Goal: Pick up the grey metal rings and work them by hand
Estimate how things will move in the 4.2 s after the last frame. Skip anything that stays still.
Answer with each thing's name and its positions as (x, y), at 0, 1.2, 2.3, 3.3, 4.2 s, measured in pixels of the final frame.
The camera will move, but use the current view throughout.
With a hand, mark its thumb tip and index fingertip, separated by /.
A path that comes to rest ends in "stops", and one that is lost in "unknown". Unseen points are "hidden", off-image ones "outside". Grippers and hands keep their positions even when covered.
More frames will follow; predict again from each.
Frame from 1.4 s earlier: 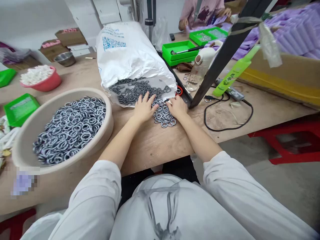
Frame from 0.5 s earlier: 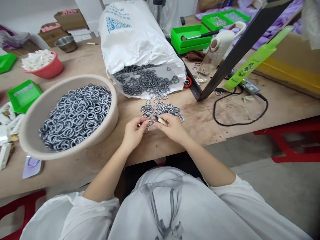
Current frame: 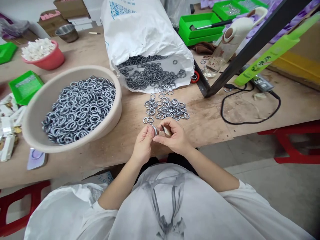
small pale-handled trimming knife: (165, 130) (152, 125) (153, 138) (157, 127) (155, 118)
grey metal ring: (155, 131) (141, 138) hidden hidden hidden
grey metal ring: hidden (148, 127) (149, 135) (151, 136) (144, 142)
left hand: (154, 127)/(155, 134) (140, 134)/(143, 134) (148, 128)/(148, 142) (153, 131)/(155, 141) (146, 137)/(145, 148)
right hand: (152, 138)/(157, 132) (151, 129)/(151, 123) (151, 140)/(159, 144) (151, 128)/(153, 132) (150, 120)/(155, 124)

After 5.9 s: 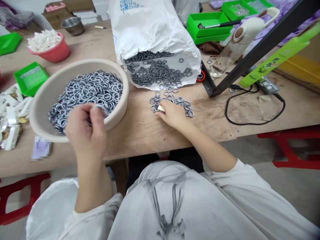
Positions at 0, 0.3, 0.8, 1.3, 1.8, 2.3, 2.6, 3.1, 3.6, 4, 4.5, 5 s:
small pale-handled trimming knife: (160, 109) (159, 106) (171, 122) (164, 132) (163, 134) (158, 110) (149, 109) (173, 122) (169, 131) (165, 132) (157, 98) (171, 117)
grey metal ring: hidden hidden (161, 125) (160, 126) (161, 130) (124, 128) hidden hidden hidden hidden hidden hidden
grey metal ring: hidden (151, 111) (151, 111) (151, 111) (151, 111) (151, 111) (155, 118) (164, 131) (164, 127) (161, 129) hidden hidden
right hand: (157, 113)/(160, 109) (156, 110)/(159, 112) (164, 121)/(165, 127) (164, 131)/(170, 137) (161, 137)/(173, 141) (152, 112)/(158, 115) (149, 112)/(151, 112) (164, 128)/(164, 127) (168, 133)/(172, 138) (165, 130)/(171, 137) (155, 101)/(157, 99) (161, 117)/(165, 122)

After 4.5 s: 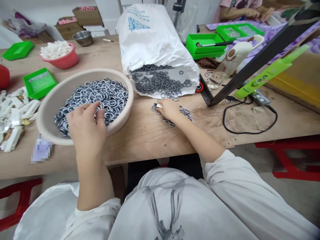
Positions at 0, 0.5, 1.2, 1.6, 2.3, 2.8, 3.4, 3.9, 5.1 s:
small pale-handled trimming knife: (158, 105) (173, 124) (172, 134) (176, 134) (178, 132) (176, 134) (177, 131) (165, 139) (164, 108)
grey metal ring: hidden (162, 126) (169, 133) (168, 132) (166, 136) (166, 141) (165, 138) (162, 133) hidden
left hand: (104, 110)/(103, 104) (162, 125)/(163, 131) (172, 130)/(167, 143) (168, 134)/(165, 142) (168, 139)/(163, 138) (165, 138)/(170, 142) (168, 133)/(167, 142) (165, 130)/(160, 139) (149, 122)/(154, 122)
right hand: (157, 108)/(159, 106) (164, 123)/(166, 129) (174, 133)/(175, 141) (169, 134)/(170, 135) (168, 133)/(166, 133) (167, 135)/(165, 137) (168, 133)/(165, 133) (163, 143)/(168, 145) (155, 111)/(157, 115)

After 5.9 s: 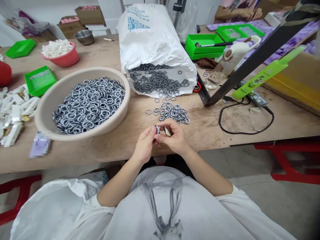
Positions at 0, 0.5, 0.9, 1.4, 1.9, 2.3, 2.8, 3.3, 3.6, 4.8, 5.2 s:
small pale-handled trimming knife: (166, 131) (165, 126) (155, 138) (148, 113) (164, 130) (169, 122) (157, 132) (156, 129) (156, 125) (169, 121) (168, 126)
grey metal ring: (158, 130) (152, 136) (153, 134) (89, 103) hidden hidden hidden hidden hidden hidden hidden
grey metal ring: (149, 112) (149, 112) (149, 112) (153, 119) (158, 127) (160, 130) (154, 128) (150, 129) (148, 134) hidden hidden
left hand: (158, 127)/(158, 135) (153, 129)/(152, 141) (152, 128)/(151, 139) (91, 106)/(94, 105) (155, 124)/(157, 132) (162, 124)/(159, 137) (156, 123)/(153, 135) (147, 126)/(146, 138) (145, 129)/(145, 142) (161, 122)/(161, 132) (161, 124)/(161, 135)
right hand: (155, 136)/(157, 127) (155, 130)/(157, 131) (151, 141)/(156, 146) (148, 114)/(150, 113) (156, 130)/(157, 127) (163, 122)/(163, 128) (154, 135)/(162, 141) (147, 133)/(150, 128) (146, 122)/(150, 128) (162, 121)/(163, 125) (158, 127)/(158, 127)

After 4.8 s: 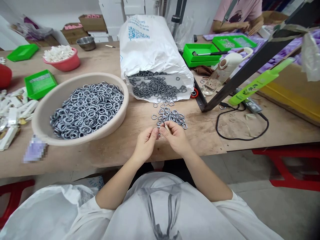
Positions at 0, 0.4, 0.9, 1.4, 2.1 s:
small pale-handled trimming knife: (166, 127) (166, 131) (154, 137) (159, 117) (166, 130)
grey metal ring: (158, 131) (158, 132) (152, 132) (125, 125) hidden
grey metal ring: (154, 117) (154, 117) (154, 117) (154, 117) (156, 134)
left hand: (159, 128)/(159, 137) (159, 129)/(158, 140) (152, 129)/(152, 137) (121, 123)/(125, 131) (149, 129)/(153, 140)
right hand: (159, 127)/(161, 131) (156, 132)/(156, 132) (151, 139)/(160, 146) (155, 118)/(158, 119) (158, 131)/(159, 135)

